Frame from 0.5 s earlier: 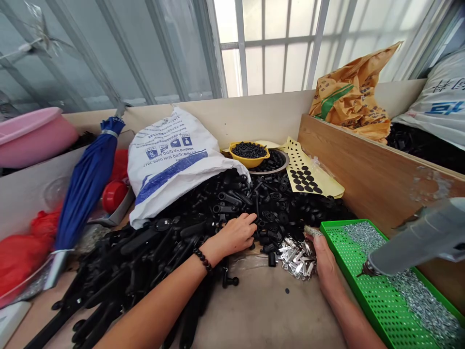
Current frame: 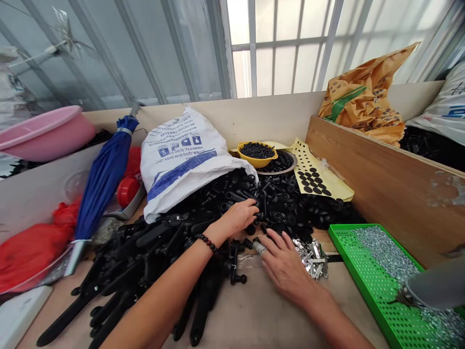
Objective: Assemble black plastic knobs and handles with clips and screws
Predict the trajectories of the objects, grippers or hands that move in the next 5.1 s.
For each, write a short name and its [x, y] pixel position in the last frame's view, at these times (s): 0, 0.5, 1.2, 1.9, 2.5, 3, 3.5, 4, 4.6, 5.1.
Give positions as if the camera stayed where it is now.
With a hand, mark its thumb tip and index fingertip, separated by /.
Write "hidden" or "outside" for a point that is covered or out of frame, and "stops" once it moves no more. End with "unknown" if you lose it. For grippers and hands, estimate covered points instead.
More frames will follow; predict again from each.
left hand: [254, 215]/[258, 215] [252, 213]/[256, 214] [254, 238]/[255, 235] [259, 240]/[261, 228] [259, 243]/[267, 234] [267, 245]/[270, 237] [268, 243]/[271, 237] [266, 242]/[273, 232] [267, 246]/[270, 233] [267, 247]/[270, 235]
right hand: [264, 259]/[259, 256] [261, 241]/[256, 238] [285, 248]/[280, 248] [274, 266]/[275, 270] [270, 271]/[269, 270] [280, 274]/[275, 276] [297, 252]/[290, 248] [285, 245]/[276, 238] [395, 297]/[392, 306] [360, 240]/[350, 237]

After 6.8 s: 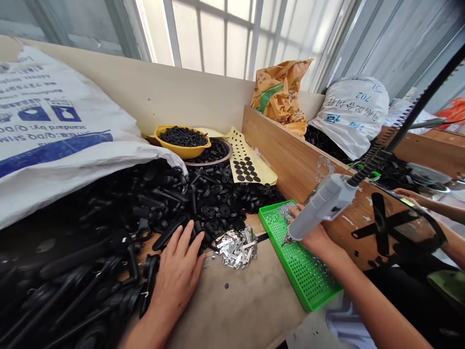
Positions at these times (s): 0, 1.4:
left hand: [201, 250]/[203, 234] [262, 245]/[262, 239]
right hand: [293, 218]/[287, 216] [348, 295]/[344, 294]

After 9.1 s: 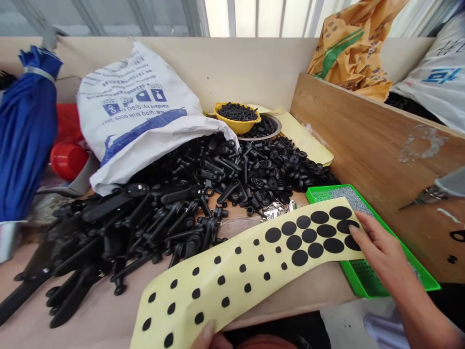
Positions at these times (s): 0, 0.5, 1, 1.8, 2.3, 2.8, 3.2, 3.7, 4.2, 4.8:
black adhesive ring pad: [273, 235] [273, 234] [269, 236] [271, 242] [271, 242] [272, 242] [270, 242] [270, 245] [268, 245] [281, 242]
right hand: [349, 226]/[344, 213] [351, 227]/[346, 214] [327, 220]/[324, 204] [281, 246]/[276, 243] [279, 243]/[275, 245] [280, 240]/[278, 244] [279, 241]/[277, 244] [279, 242]/[277, 248] [278, 248]/[279, 255] [290, 243]/[295, 252]

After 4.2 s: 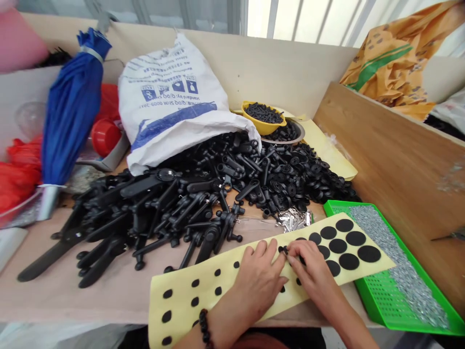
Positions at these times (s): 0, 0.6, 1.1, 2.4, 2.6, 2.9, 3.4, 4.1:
yellow sheet of black adhesive pads: [265, 275] [273, 270] stops
black adhesive ring pad: [283, 250] [298, 250] [298, 252] [306, 262] [305, 263] [304, 264] [302, 265] [299, 269]
black plastic crank handle: hidden hidden [205, 189] [286, 260] [286, 261] [285, 261] [285, 264] [282, 269]
left hand: [288, 280]/[286, 257] [228, 223]/[234, 209] [215, 180]/[206, 169] [284, 266]/[296, 248] [283, 266]/[295, 247] [284, 268]/[297, 250] [295, 268]/[300, 263] [295, 273]/[298, 261]
right hand: [294, 255]/[293, 262] [308, 253]/[311, 263] [308, 251]/[310, 259] [317, 261]/[321, 270] [315, 260]/[320, 270] [315, 261]/[318, 271] [314, 265]/[315, 273] [311, 271]/[311, 278]

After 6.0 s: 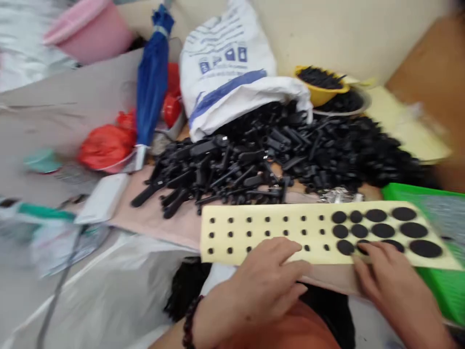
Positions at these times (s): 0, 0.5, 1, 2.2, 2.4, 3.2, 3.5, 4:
yellow sheet of black adhesive pads: [316, 234] [293, 233] [294, 233] [314, 223] stops
black adhesive ring pad: [345, 247] [345, 247] [343, 245] [345, 246] [365, 244] [344, 244] stops
black plastic crank handle: hidden hidden hidden [293, 167] [326, 196] [323, 238] [324, 238] [327, 238]
left hand: [298, 284]/[306, 274] [347, 271]/[347, 251] [346, 267]/[346, 252] [292, 174]/[296, 158] [310, 199]/[328, 192] [323, 246]/[337, 234] [323, 244]/[339, 235] [320, 244]/[343, 235]

